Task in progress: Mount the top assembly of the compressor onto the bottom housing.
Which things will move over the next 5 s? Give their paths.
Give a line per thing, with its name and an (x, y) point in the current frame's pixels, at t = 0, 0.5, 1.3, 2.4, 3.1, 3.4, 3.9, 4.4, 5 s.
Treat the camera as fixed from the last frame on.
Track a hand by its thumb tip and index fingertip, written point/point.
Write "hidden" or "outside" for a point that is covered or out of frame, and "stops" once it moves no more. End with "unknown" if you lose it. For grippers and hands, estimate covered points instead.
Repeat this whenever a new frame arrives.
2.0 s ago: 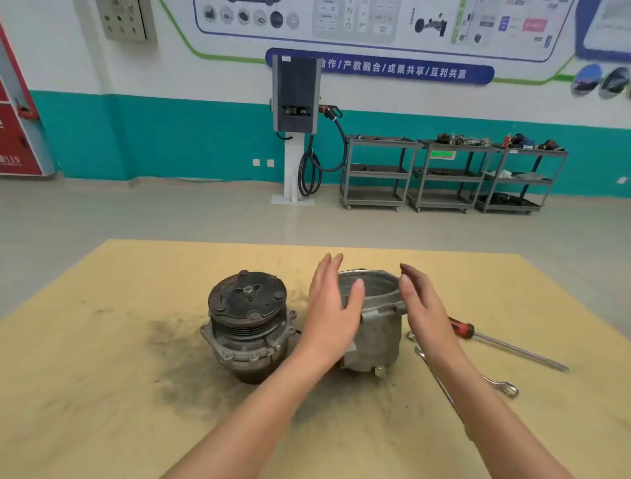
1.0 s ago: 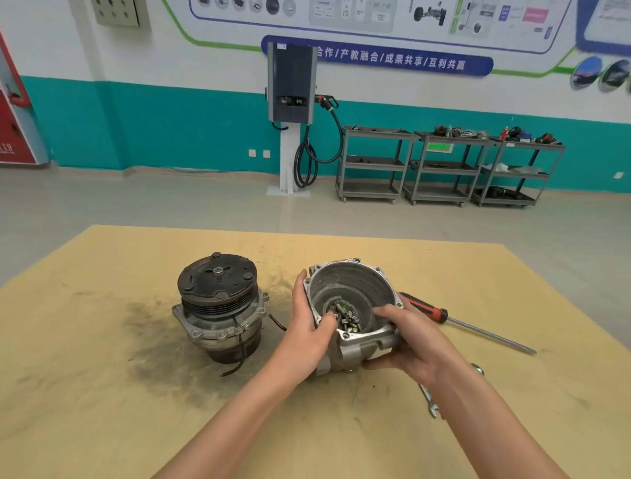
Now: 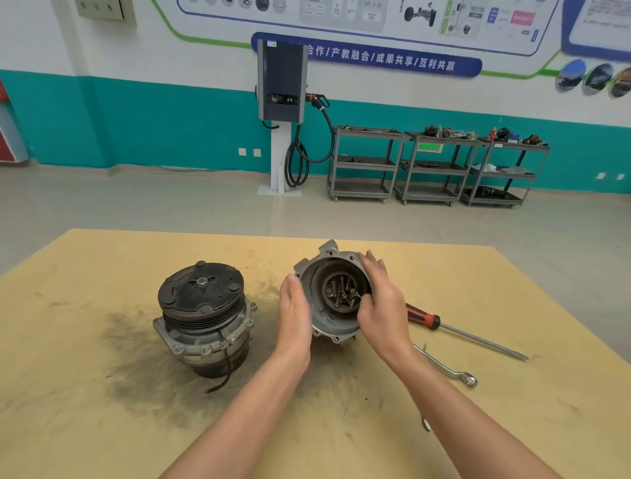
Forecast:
grey metal compressor bottom housing: (333, 293) (324, 290) (327, 294) (328, 296) (317, 284) (335, 269) (340, 264) (332, 261) (322, 269)
bunch of metal bolts: (341, 292) (330, 303) hidden hidden (324, 360) stops
metal flange bolt: hidden hidden hidden hidden (334, 280) (347, 275) hidden hidden hidden
left hand: (290, 273)/(284, 271) (298, 324)/(276, 315) (291, 323)/(277, 310) (292, 327)/(280, 314) (284, 323)/(272, 311) (299, 319)/(283, 305) (354, 278)/(350, 284) (347, 279)/(345, 286) (332, 274)/(337, 287)
right hand: (372, 300)/(360, 253) (354, 295)/(330, 265) (348, 309)/(325, 284) (347, 310)/(325, 288) (354, 271)/(321, 241) (373, 266)/(351, 233) (374, 276)/(360, 236) (368, 273)/(351, 235) (358, 273)/(335, 237)

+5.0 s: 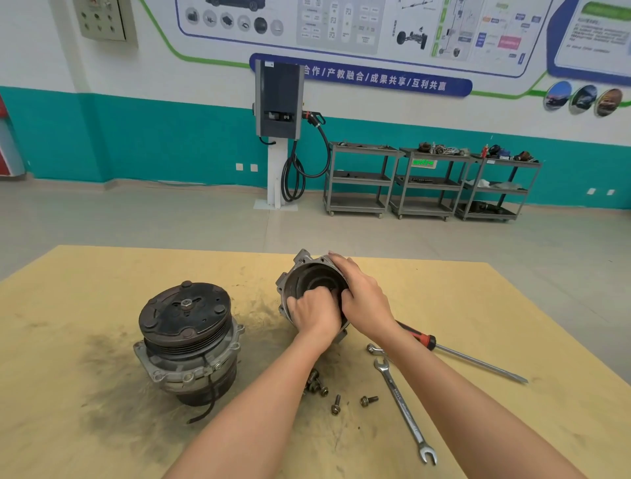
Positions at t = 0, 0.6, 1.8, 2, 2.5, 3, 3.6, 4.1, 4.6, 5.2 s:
grey metal compressor bottom housing: (314, 288) (308, 291) (329, 290) (339, 286) (350, 283) (330, 305) (326, 322) (320, 324) (313, 331) (307, 334)
bunch of metal bolts: (317, 385) (317, 385) (321, 389) (358, 390) (372, 394) (388, 399) stops
left hand: (324, 292)/(329, 306) (324, 292)/(324, 301) (325, 361)/(290, 338) (339, 353)/(316, 340) (401, 358)/(381, 343) (286, 434)/(300, 406) (82, 355)/(85, 328) (211, 356)/(158, 275) (206, 342)/(172, 267) (181, 344)/(179, 271)
right hand: (351, 292)/(328, 254) (346, 289)/(318, 255) (364, 284)/(348, 251) (373, 287)/(362, 251) (384, 292)/(374, 253) (361, 288)/(335, 267) (330, 262)/(329, 248) (311, 322)/(323, 334) (317, 334)/(323, 338) (305, 343)/(313, 329)

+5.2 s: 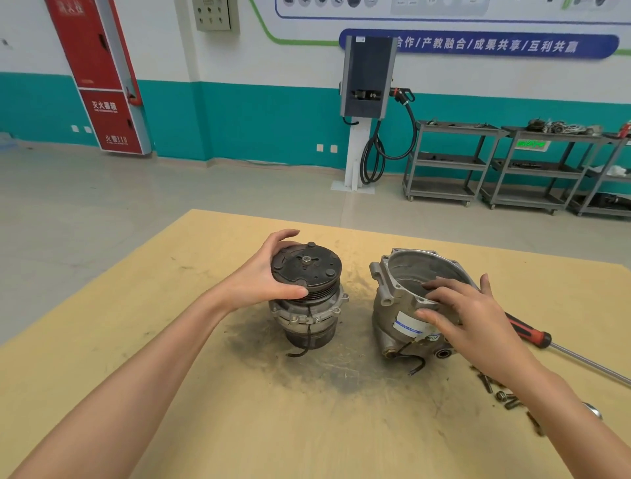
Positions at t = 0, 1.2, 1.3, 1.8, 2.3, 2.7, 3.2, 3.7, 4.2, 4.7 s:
compressor top assembly with black pulley: (308, 294) (307, 294) (307, 293) (306, 294) (305, 296) (305, 294) (304, 299) (305, 297) (313, 273) (426, 197)
left hand: (308, 294)/(302, 235) (308, 334)/(272, 271) (302, 329)/(273, 272) (284, 313)/(272, 276) (259, 278)/(270, 271) (274, 262)/(284, 259) (301, 329)/(267, 264) (308, 337)/(293, 289) (323, 318)/(294, 264) (428, 243)/(399, 187)
right hand: (419, 312)/(421, 302) (416, 315)/(423, 306) (417, 315)/(423, 300) (414, 297)/(418, 273) (336, 241)/(338, 237) (298, 258)/(321, 235) (301, 311)/(263, 254) (294, 299)/(266, 259) (301, 266)/(261, 222) (420, 175)/(367, 125)

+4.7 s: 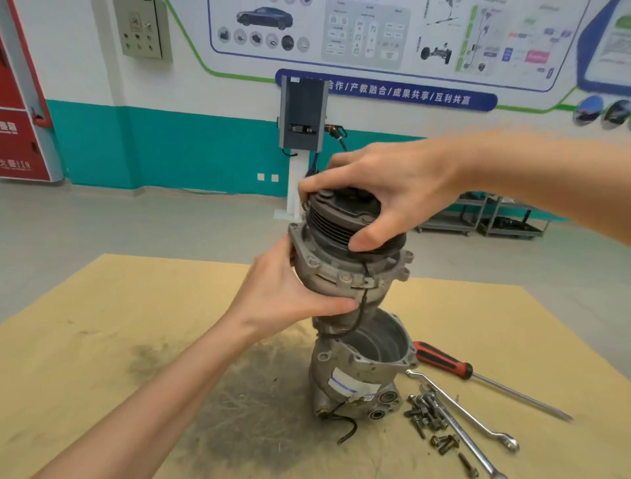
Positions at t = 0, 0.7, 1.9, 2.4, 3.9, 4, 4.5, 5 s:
grey metal compressor bottom housing: (360, 367) (360, 367) (360, 367) (369, 371) (372, 377) stops
compressor top assembly with black pulley: (350, 255) (388, 291) (381, 315) (380, 309) (387, 314) (390, 315) (396, 308) (383, 309)
right hand: (339, 239)/(287, 182) (382, 282)/(345, 241) (373, 316)/(343, 273) (376, 311)/(343, 273) (381, 318)/(351, 277) (384, 318)/(353, 277) (436, 265)/(403, 235) (434, 319)/(401, 313)

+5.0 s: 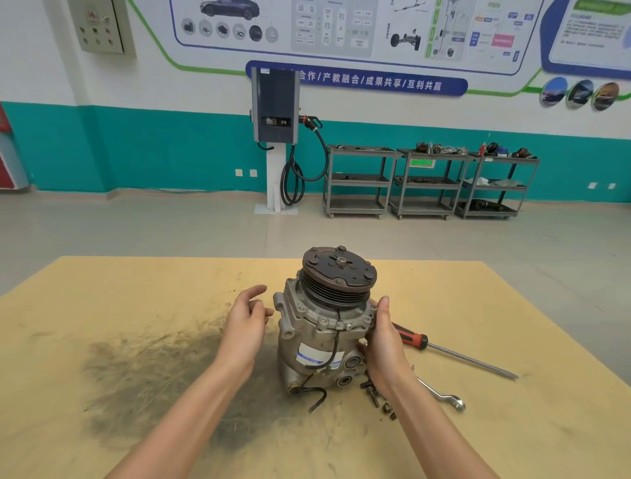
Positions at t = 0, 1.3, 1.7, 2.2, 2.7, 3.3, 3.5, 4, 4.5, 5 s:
grey metal compressor bottom housing: (320, 354) (288, 364) (276, 365) stops
compressor top assembly with black pulley: (333, 290) (297, 296) (287, 295) stops
left hand: (256, 303)/(267, 287) (241, 287)/(264, 297) (231, 291)/(250, 284) (237, 292)/(245, 277) (234, 290)/(246, 279) (246, 307)/(243, 277) (248, 304)/(242, 277) (247, 301)/(243, 280) (254, 312)/(246, 279) (252, 326)/(246, 281)
right hand: (379, 296)/(350, 293) (345, 307)/(333, 290) (335, 308)/(313, 292) (339, 286)/(310, 283) (345, 295)/(315, 283) (328, 297)/(329, 279) (325, 298)/(330, 282) (330, 304)/(332, 291) (328, 306)/(328, 293) (330, 302)/(324, 290)

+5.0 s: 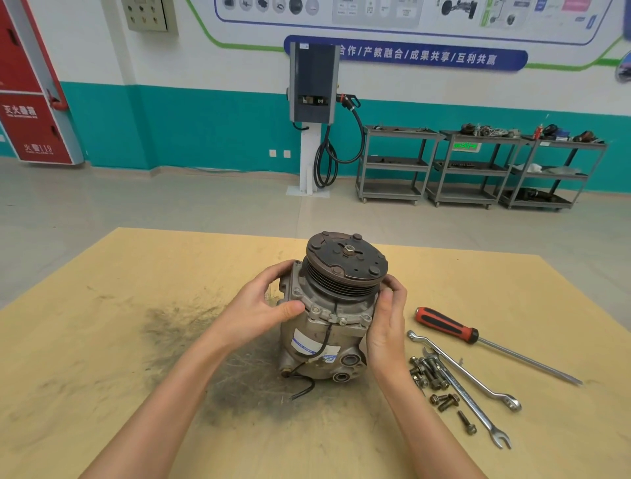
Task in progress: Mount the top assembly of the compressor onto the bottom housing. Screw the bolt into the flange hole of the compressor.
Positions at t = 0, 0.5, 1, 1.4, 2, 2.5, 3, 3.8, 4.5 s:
metal flange bolt: (466, 422) (466, 422) (466, 422) (466, 422) (466, 422) (480, 413) (393, 303) (379, 301) (379, 303)
left hand: (308, 306)/(295, 261) (312, 301)/(296, 254) (303, 329)/(278, 256) (313, 382)/(281, 302) (292, 366)/(274, 318) (290, 365)/(274, 319) (291, 367)/(276, 320) (297, 353)/(278, 315) (296, 356)/(279, 316)
right hand: (383, 288)/(376, 275) (380, 291)/(382, 265) (404, 306)/(399, 281) (450, 361)/(446, 362) (457, 411)/(470, 408) (461, 401)/(472, 405) (394, 299)/(397, 294) (378, 300)/(378, 299) (377, 307)/(371, 290)

